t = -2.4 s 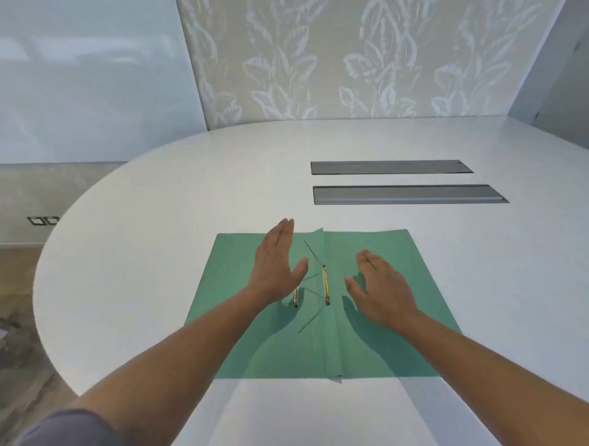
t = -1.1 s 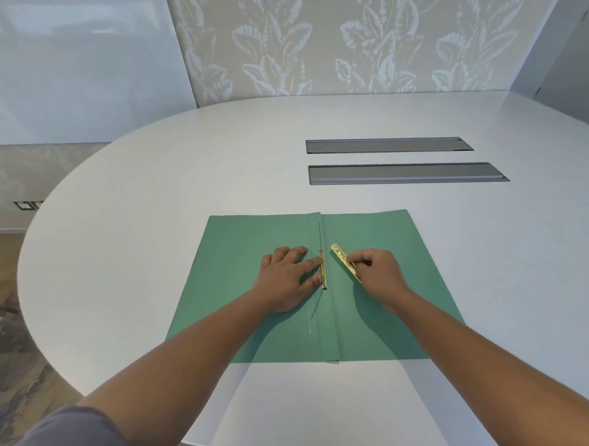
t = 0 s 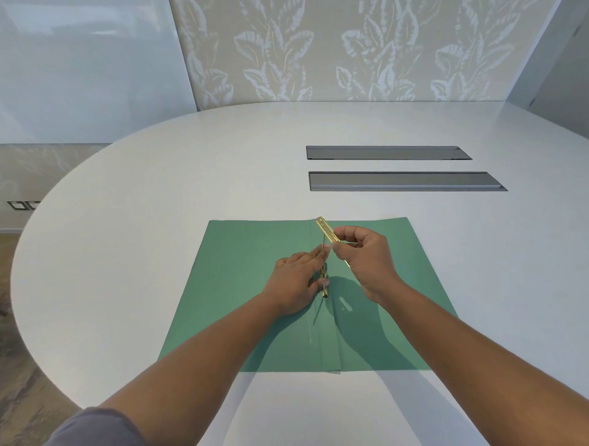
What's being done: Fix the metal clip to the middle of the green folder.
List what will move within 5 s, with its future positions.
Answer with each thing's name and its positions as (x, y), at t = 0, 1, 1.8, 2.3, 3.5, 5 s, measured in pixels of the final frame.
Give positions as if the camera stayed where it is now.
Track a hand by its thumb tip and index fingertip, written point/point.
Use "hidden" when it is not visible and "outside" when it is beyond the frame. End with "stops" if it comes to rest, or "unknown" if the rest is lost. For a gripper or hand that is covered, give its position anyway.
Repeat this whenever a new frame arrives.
gold metal clip bar: (335, 241) (330, 264) (327, 270) (335, 267) (335, 249) (326, 277)
left hand: (326, 278)/(326, 243) (327, 280)/(316, 277) (312, 282)/(315, 283) (333, 274)/(327, 274) (338, 268)/(334, 273) (327, 279)/(327, 263)
right hand: (331, 245)/(333, 232) (332, 260)/(330, 252) (336, 284)/(338, 268) (346, 270)/(341, 267) (354, 250)/(350, 245) (329, 292)/(321, 285)

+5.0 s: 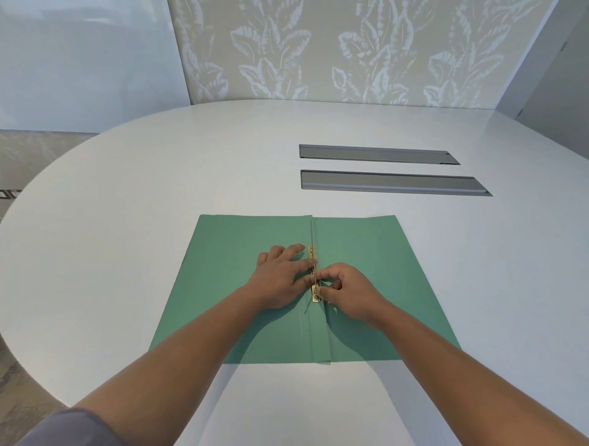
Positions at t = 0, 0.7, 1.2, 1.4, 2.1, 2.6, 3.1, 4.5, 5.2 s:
right hand: (316, 288)/(308, 281) (313, 289)/(316, 287) (317, 293)/(319, 300) (321, 296)/(321, 302) (311, 295)/(317, 306) (316, 304)/(323, 311) (316, 313)/(319, 316) (320, 260)/(318, 250) (316, 246)/(316, 248)

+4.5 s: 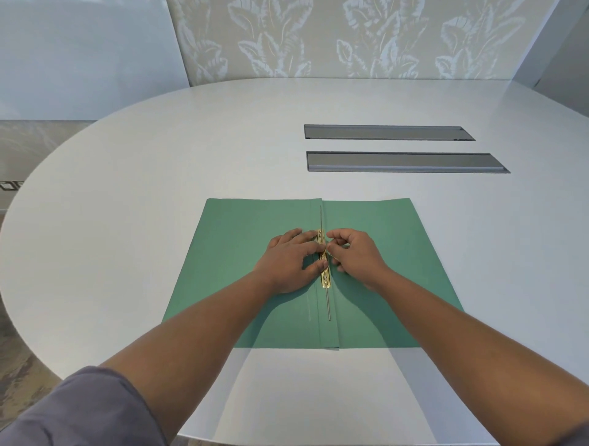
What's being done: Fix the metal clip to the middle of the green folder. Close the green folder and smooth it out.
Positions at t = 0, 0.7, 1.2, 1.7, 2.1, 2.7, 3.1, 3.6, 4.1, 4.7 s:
left hand: (325, 261)/(325, 246) (326, 259)/(325, 246) (325, 260)/(324, 247) (325, 260)/(324, 247) (325, 260)/(324, 247) (326, 259)/(325, 242) (322, 259)/(319, 249) (274, 240)/(271, 233) (247, 251)/(198, 240) (223, 233)/(190, 218)
right hand: (329, 245)/(328, 235) (325, 230)/(326, 233) (321, 230)/(322, 230) (322, 226)/(323, 225) (321, 227)/(324, 215) (326, 233)/(324, 228) (328, 258)/(323, 258) (329, 269)/(326, 249) stops

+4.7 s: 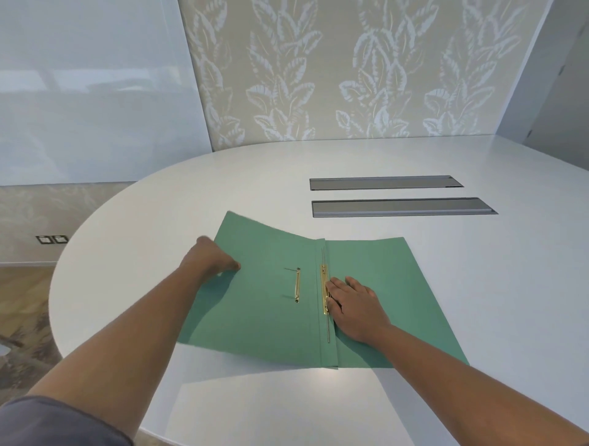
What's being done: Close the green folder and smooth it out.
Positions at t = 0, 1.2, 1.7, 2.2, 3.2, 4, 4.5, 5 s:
green paper folder: (318, 296) (373, 293) (365, 305) (357, 305) (328, 250) (310, 189) (276, 176) (268, 186)
left hand: (239, 269)/(212, 257) (335, 285)/(324, 280) (335, 310)/(317, 288) (326, 308)/(308, 274) (286, 244)/(283, 230) (271, 219)/(271, 214) (237, 192)/(235, 187) (237, 195)/(234, 190)
right hand: (330, 297)/(327, 281) (377, 268)/(365, 268) (405, 286)/(401, 286) (386, 303)/(404, 291) (377, 285)/(367, 273) (360, 224)/(359, 213) (316, 214)/(316, 199) (298, 212)/(302, 206)

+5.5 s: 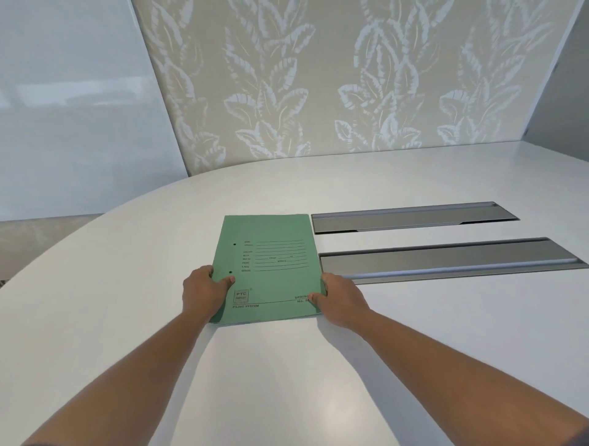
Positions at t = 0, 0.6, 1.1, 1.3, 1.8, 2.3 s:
left hand: (230, 279)/(223, 282) (233, 279)/(220, 273) (236, 285)/(218, 272) (235, 284)/(217, 271) (235, 285)/(222, 273) (234, 283)/(225, 283)
right hand: (311, 294)/(316, 288) (312, 293)/(316, 286) (315, 296)/(326, 297) stops

